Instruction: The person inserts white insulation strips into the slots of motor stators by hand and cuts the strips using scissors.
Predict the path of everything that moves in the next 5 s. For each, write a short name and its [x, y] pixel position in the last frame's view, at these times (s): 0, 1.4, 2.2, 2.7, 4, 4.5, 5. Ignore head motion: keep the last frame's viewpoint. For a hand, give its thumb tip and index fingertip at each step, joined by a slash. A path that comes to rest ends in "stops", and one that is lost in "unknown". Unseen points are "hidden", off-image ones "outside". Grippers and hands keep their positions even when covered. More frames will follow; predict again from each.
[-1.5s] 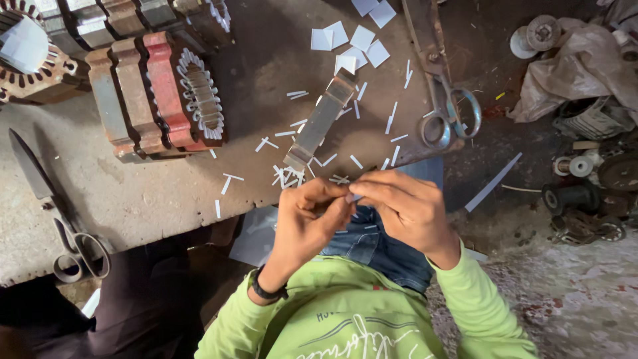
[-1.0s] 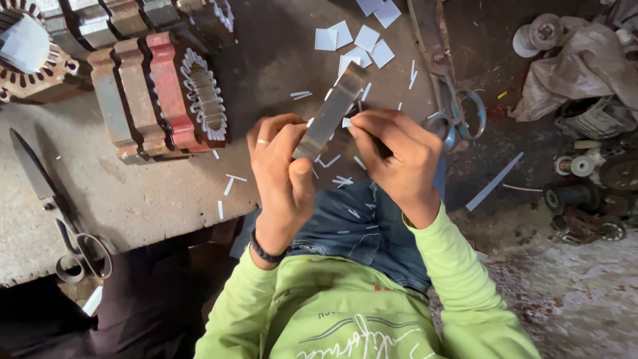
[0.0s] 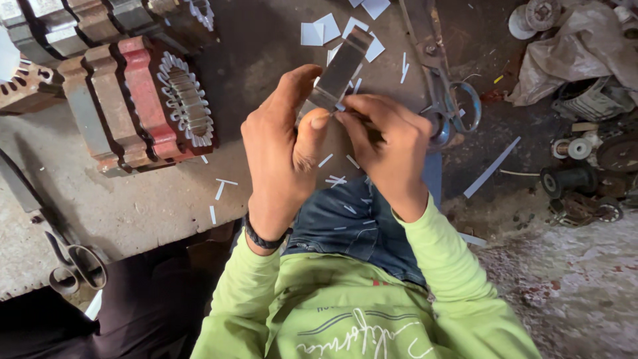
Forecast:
thin steel stator core: [337, 74] [318, 119] [318, 119] [318, 119] [346, 96] [345, 99] [323, 132]
white insulation paper piece: [375, 48] [379, 178] [365, 186] [366, 178] [347, 127] [346, 127] hidden
left hand: [330, 107]/[315, 72] [351, 198]/[343, 179] [355, 190]/[358, 187] [327, 189]/[332, 182] [335, 112]/[328, 112] [334, 116]/[330, 117] [287, 178]/[295, 120]
right hand: [347, 113]/[351, 98] [387, 172]/[390, 166] [384, 174]/[372, 153] [375, 170]/[377, 165] [345, 132]/[353, 117] [352, 115]/[372, 106] [374, 78]/[380, 54]

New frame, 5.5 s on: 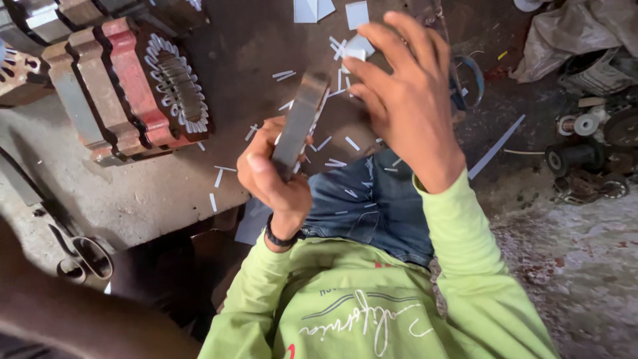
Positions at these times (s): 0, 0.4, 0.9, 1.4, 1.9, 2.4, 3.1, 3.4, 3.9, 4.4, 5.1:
thin steel stator core: [300, 125] [317, 105] [309, 107] stops
white insulation paper piece: [356, 50] [370, 77] [367, 51] [362, 57] [369, 59] [380, 69] [384, 65] [366, 155] [363, 161] [361, 178] [363, 152]
white insulation paper piece: [364, 44] [376, 60] stops
left hand: [253, 156]/[297, 145] [273, 135]/[307, 129] [272, 208]/[255, 175] [312, 199]/[304, 177] [341, 191]/[342, 179] [360, 183]/[360, 168] [373, 167]/[369, 148] [372, 161]/[366, 142] [359, 166]/[360, 159] [356, 178]/[361, 173] [303, 116]/[276, 84]
right hand: [361, 93]/[354, 69] [381, 92]/[384, 80] [384, 53]/[387, 55] [378, 70]/[367, 45] [381, 59]/[372, 42] [375, 47]/[397, 50] [384, 71]/[383, 52] [376, 146]/[373, 140] [373, 157]/[376, 150] [378, 162]/[373, 169] [372, 149]/[374, 140]

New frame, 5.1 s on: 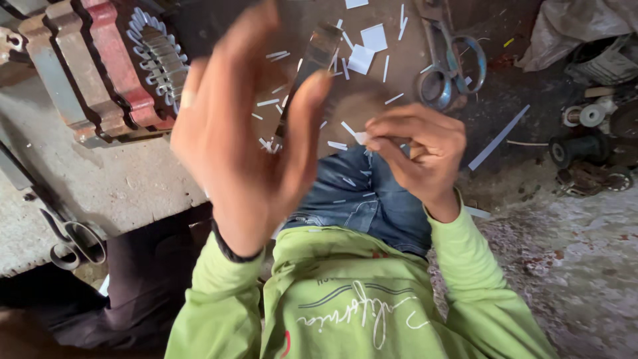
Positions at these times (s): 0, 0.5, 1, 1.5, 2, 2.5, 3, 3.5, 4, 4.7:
thin steel stator core: [308, 75] [329, 67] [340, 70] [338, 71] [342, 72] [340, 73] [322, 66] [335, 73] [319, 86] [316, 101]
left hand: [297, 95]/[266, 57] [346, 76]/[323, 26] [363, 92]/[308, 19] [358, 103]/[302, 24] [372, 104]/[311, 101] [370, 107]/[297, 119] [335, 106]/[284, 98] [361, 125]/[310, 104] [280, 103]/[282, 129] [274, 134]/[264, 89]
right hand: [372, 135]/[374, 126] [348, 113]/[351, 106] [349, 101]/[358, 90] [353, 107]/[358, 95] [361, 100]/[357, 92] [357, 85]/[368, 79] [345, 86]/[363, 81] [353, 111]/[350, 97] [369, 97]/[369, 64] [358, 87]/[363, 66]

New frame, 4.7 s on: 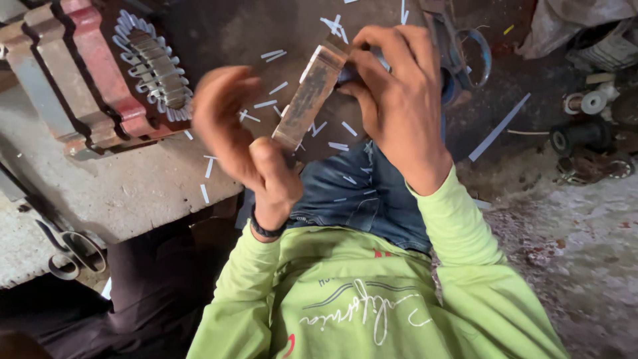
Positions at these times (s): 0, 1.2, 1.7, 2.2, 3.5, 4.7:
thin steel stator core: [308, 100] [304, 93] [304, 93] [304, 93] [329, 47] [314, 98]
white insulation paper piece: hidden [363, 154] [347, 174] [345, 122] [340, 76] hidden
white insulation paper piece: [376, 31] [376, 31] [376, 31] [376, 31] [376, 31] [361, 131]
left hand: [265, 135]/[253, 90] [353, 161]/[352, 150] [343, 177]/[346, 177] [242, 170]/[255, 143] [314, 87]/[308, 64] [275, 184]/[233, 126]
right hand: [350, 83]/[355, 62] [367, 144]/[376, 139] [362, 160]/[356, 161] [355, 118]/[358, 110] [352, 80]/[358, 71] [356, 148]/[361, 123]

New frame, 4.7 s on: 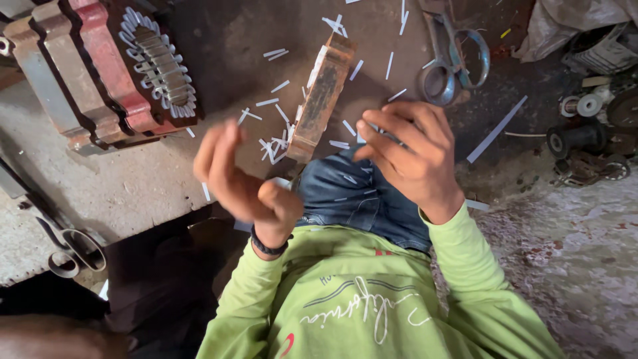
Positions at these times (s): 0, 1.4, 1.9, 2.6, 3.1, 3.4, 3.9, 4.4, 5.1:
thin steel stator core: [321, 98] [321, 98] [321, 98] [321, 98] [321, 98] [321, 98] [321, 98] [321, 98] [307, 80]
blue-handled scissors: [442, 20] [419, 161] [403, 164] [423, 156] [428, 26] stops
white insulation paper piece: [363, 135] [399, 102] [398, 101] [393, 115] [395, 134] [401, 132] [383, 165] [361, 160] [323, 109]
left hand: [278, 186]/[236, 128] [399, 109]/[396, 83] [397, 110]/[398, 86] [393, 122]/[393, 99] [388, 142]/[382, 124] [390, 145]/[387, 128] [379, 169]/[381, 162] [344, 175]/[340, 161] [283, 111]/[251, 61]
right hand: [357, 151]/[363, 126] [401, 226]/[401, 206] [369, 216]/[389, 211] [394, 205]/[402, 205] [432, 77]/[446, 51] [414, 128]/[424, 113] [396, 154]/[396, 151] [371, 155]/[369, 153] [339, 110]/[340, 103]

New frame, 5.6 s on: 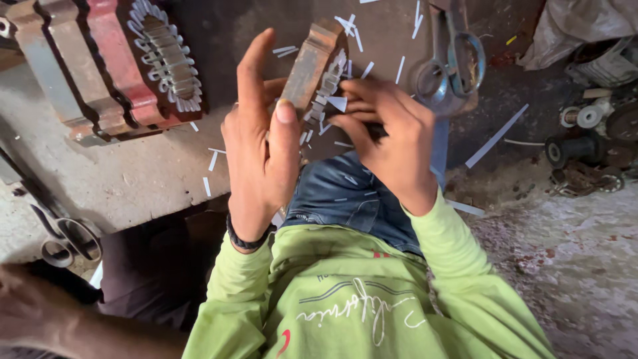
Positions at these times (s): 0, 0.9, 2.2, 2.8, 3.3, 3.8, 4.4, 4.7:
thin steel stator core: [311, 74] [328, 95] [334, 83] [334, 83] [318, 61] [323, 52] [331, 57] [335, 59]
white insulation paper piece: hidden hidden [374, 171] [387, 147] [343, 105] [340, 89] hidden hidden
left hand: [286, 98]/[257, 38] [321, 124]/[265, 50] [371, 175]/[371, 168] [357, 137]/[318, 85] [339, 58]/outside [340, 59]/outside [353, 64]/outside [356, 69]/outside
right hand: [340, 113]/[349, 94] [379, 34]/outside [399, 162]/[391, 161] [398, 145]/[405, 137] [360, 107]/[365, 97] [351, 87]/[351, 79] [351, 92]/[356, 81] [355, 75]/[367, 69]

